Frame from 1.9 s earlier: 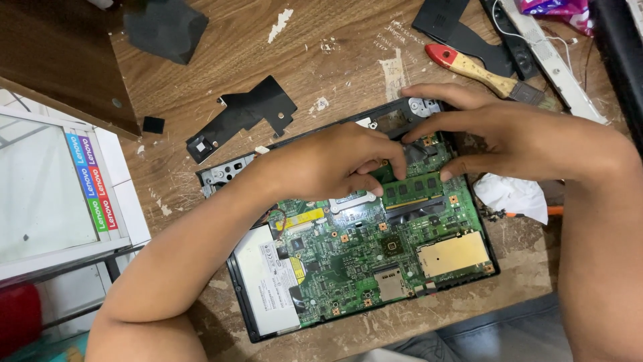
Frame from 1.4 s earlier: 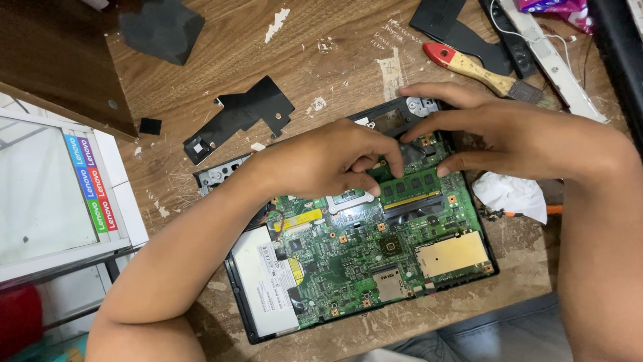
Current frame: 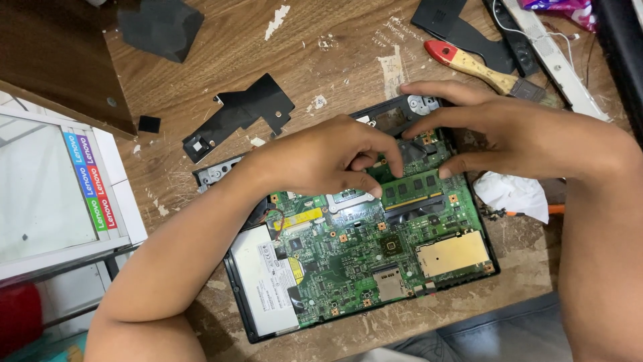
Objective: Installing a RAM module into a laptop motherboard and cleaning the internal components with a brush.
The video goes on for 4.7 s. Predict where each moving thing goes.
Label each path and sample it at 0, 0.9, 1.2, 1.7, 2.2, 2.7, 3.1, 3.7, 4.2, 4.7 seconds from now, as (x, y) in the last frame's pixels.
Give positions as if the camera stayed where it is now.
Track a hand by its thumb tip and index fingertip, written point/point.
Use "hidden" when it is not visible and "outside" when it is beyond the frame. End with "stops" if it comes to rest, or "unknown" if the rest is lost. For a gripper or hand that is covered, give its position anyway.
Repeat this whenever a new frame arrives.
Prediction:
left hand: (381, 197)/(396, 180) (380, 203)/(394, 186) (380, 203)/(393, 188) (371, 207)/(393, 189) (370, 206)/(391, 190) (371, 206)/(390, 192) (371, 206)/(391, 191) (368, 205)/(387, 193) (380, 206)/(389, 188) (386, 206)/(389, 187)
right hand: (446, 176)/(408, 148) (445, 178)/(407, 145) (447, 179)/(409, 156) (450, 174)/(434, 181) (451, 176)/(437, 186) (449, 171)/(436, 184) (451, 171)/(437, 185) (451, 171)/(445, 189) (448, 168)/(431, 170) (440, 188)/(430, 162)

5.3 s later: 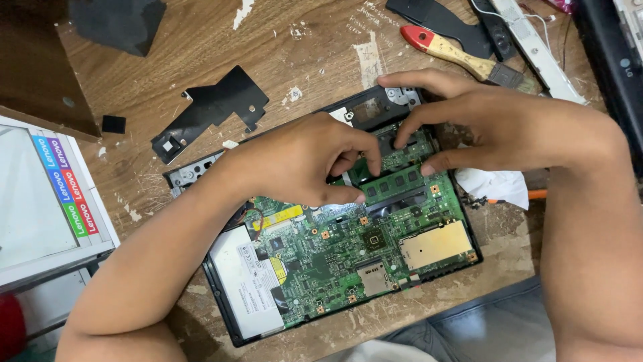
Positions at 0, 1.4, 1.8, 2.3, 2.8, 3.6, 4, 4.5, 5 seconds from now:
left hand: (361, 204)/(374, 177) (371, 199)/(370, 173) (366, 202)/(373, 174) (364, 202)/(374, 175) (366, 201)/(376, 174) (364, 188)/(376, 179) (366, 188)/(376, 174) (368, 197)/(377, 174) (366, 200)/(378, 174)
right hand: (429, 176)/(402, 159) (423, 175)/(397, 148) (425, 175)/(399, 148) (424, 174)/(397, 148) (431, 168)/(407, 164) (426, 168)/(403, 164) (423, 165)/(404, 165) (420, 167)/(402, 161) (424, 173)/(400, 163)

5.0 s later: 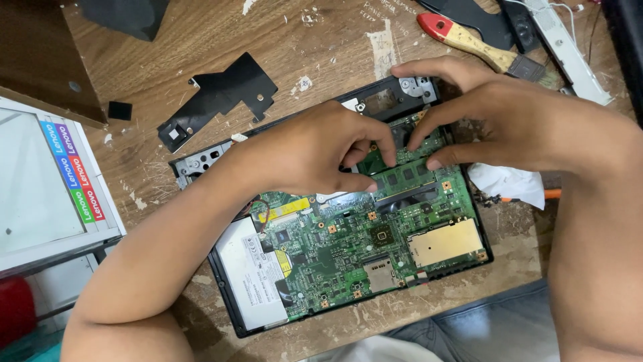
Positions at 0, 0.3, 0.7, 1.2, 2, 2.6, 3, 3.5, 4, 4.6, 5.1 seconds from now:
crumpled white tissue: (508, 183) (508, 183) (508, 183) (508, 183) (508, 183) (508, 183) (508, 183) (508, 183) (488, 167) (397, 251) (366, 243)
left hand: (375, 195)/(388, 168) (372, 193)/(389, 170) (372, 193)/(389, 170) (377, 189)/(391, 174) (378, 185)/(388, 165) (376, 188)/(388, 165) (374, 190)/(386, 163) (380, 182)/(384, 161) (385, 172)/(384, 161) stops
right hand: (436, 169)/(411, 158) (437, 169)/(411, 158) (438, 168)/(412, 158) (442, 171)/(414, 158) (436, 160)/(415, 152) (435, 160)/(414, 149) (432, 158)/(407, 145) (436, 131)/(430, 111) (480, 187)/(478, 170) (390, 249)/(388, 243) (381, 241)/(372, 244)

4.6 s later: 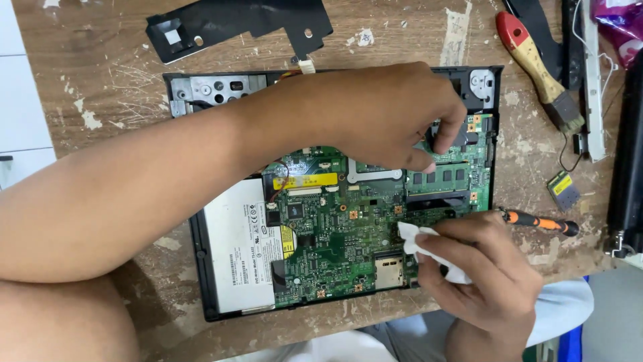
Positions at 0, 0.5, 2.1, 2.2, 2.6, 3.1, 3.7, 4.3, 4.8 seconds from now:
wooden brush with red tip: (539, 70) (539, 70) (539, 70) (539, 70) (530, 66) (544, 65) (521, 177) (504, 188) (491, 186)
crumpled white tissue: (432, 249) (406, 236) (630, 180) stops
left hand: (426, 168)/(435, 153) (427, 165)/(433, 152) (439, 173)/(446, 162) (431, 170)/(437, 157) (434, 171)/(440, 158) (434, 172)/(439, 158) (433, 172)/(439, 157) (429, 170)/(436, 158) (430, 167)/(436, 158)
right hand: (422, 246)/(422, 239) (415, 235)/(402, 237) unknown

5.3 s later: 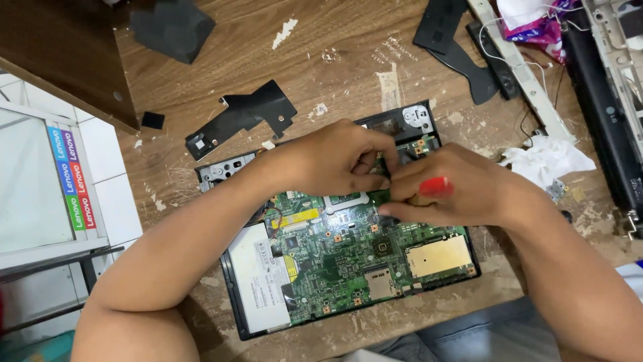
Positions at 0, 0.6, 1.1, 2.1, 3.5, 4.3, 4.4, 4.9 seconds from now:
wooden brush with red tip: (425, 195) (422, 223) (477, 185) (463, 168) (475, 151) (459, 151) (463, 146) (471, 146)
left hand: (383, 186)/(388, 177) (382, 185)/(391, 176) (386, 186)/(391, 177) (386, 187)/(392, 176) (387, 189)/(393, 177) (387, 189)/(395, 176) (387, 189)/(394, 176) (391, 185)/(404, 158)
right hand: (386, 211)/(412, 213) (381, 239)/(390, 237) (416, 220)/(437, 216) (428, 194)/(448, 186) (422, 156)/(445, 150) (418, 164)/(438, 157) (419, 157)/(441, 151) (426, 152)/(428, 142)

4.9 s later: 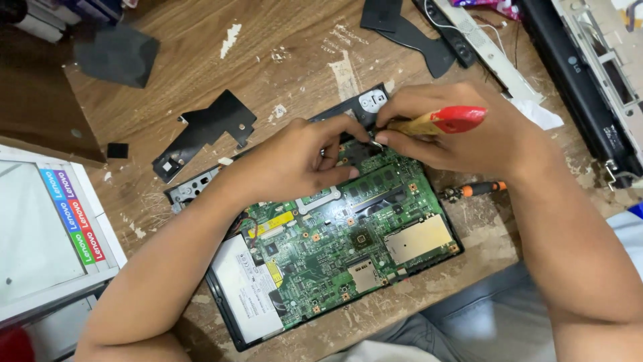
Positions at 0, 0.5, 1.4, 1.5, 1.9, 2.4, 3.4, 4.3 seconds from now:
wooden brush with red tip: (422, 125) (424, 115) (430, 93) (433, 94) (431, 103) (421, 115) (426, 118) (330, 145)
left hand: (356, 176)/(365, 147) (355, 176)/(362, 156) (354, 176)/(366, 141) (354, 176)/(367, 144) (354, 175)/(364, 151) (354, 175)/(364, 152) (312, 109)/(315, 108) (316, 112)/(311, 130)
right hand: (383, 138)/(384, 127) (386, 132)/(396, 137) (392, 109)/(398, 106) (390, 110)/(396, 105) (384, 126)/(388, 124) (378, 139)/(393, 139) (378, 143)/(382, 128) (302, 168)/(303, 160)

